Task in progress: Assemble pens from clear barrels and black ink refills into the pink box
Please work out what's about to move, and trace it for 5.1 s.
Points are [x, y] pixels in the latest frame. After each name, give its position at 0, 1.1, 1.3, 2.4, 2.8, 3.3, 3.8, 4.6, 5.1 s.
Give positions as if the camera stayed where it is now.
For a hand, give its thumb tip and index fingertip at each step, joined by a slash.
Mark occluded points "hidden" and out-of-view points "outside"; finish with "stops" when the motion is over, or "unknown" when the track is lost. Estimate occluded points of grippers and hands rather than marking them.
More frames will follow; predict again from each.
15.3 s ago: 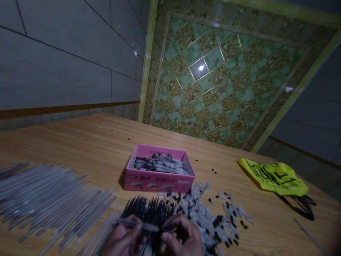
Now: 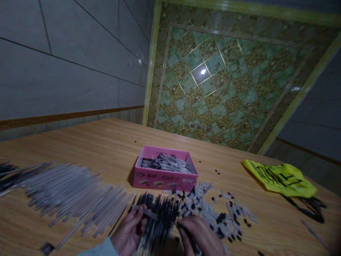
clear pen barrel: [145, 211] [146, 211] [146, 212] [148, 214] [149, 216] [149, 217] [149, 218] [147, 216] [148, 222]
left hand: [146, 211]/[144, 207] [146, 211]/[143, 207] [147, 211]/[144, 207] [148, 211]/[147, 210] [150, 212]/[148, 211] [150, 214]/[149, 212] [151, 214]/[149, 213] [149, 211]/[148, 209] [151, 217]/[150, 215]

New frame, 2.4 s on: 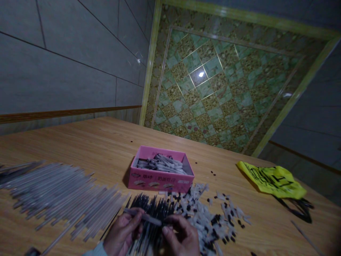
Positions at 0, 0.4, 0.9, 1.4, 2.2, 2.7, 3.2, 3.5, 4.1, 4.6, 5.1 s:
clear pen barrel: [143, 216] [144, 218] [144, 219] [144, 220] [142, 218] [143, 224] [144, 224] [137, 223] [134, 218] [148, 223] [154, 228]
translucent pen cap: hidden hidden hidden hidden hidden hidden hidden hidden hidden [174, 219] [168, 224]
left hand: [143, 213]/[141, 212] [145, 214]/[143, 213] [145, 216]/[144, 214] [146, 216]/[144, 215] [144, 213]/[143, 211] [145, 219]/[145, 217] [146, 218]/[146, 216] [140, 210]/[142, 210] [143, 215]/[148, 209] [147, 228]/[156, 216] [149, 231]/[158, 223]
right hand: [164, 227]/[165, 224] [165, 227]/[164, 227] [165, 225]/[164, 234] [166, 225]/[165, 240] [187, 219]/[178, 213] [185, 220]/[179, 217] [187, 220]/[181, 221] [188, 224]/[182, 226] [180, 220]/[178, 221] [175, 219]/[173, 213] [170, 225]/[169, 221]

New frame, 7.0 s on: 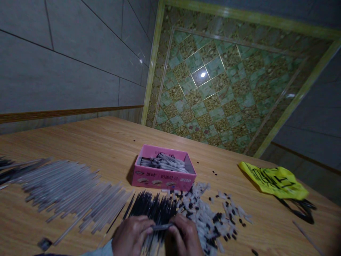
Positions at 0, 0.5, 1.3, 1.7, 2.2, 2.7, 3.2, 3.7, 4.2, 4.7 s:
clear pen barrel: [160, 228] [161, 229] [181, 164] hidden hidden hidden hidden hidden hidden hidden
left hand: [153, 227]/[156, 234] [151, 230]/[158, 233] [122, 202]/[121, 199] [123, 207]/[124, 208] [143, 200]/[141, 201] [141, 200]/[138, 198] [140, 201]/[139, 199] [139, 202]/[138, 199] [144, 206]/[139, 205] [140, 207]/[138, 201]
right hand: [171, 225]/[169, 234] [171, 226]/[168, 233] [188, 167]/[187, 167] [174, 194]/[172, 190] [159, 232]/[153, 225] [166, 228]/[156, 219] [167, 222]/[159, 217] [183, 226]/[178, 221] [178, 225]/[173, 221] [182, 226]/[175, 225]

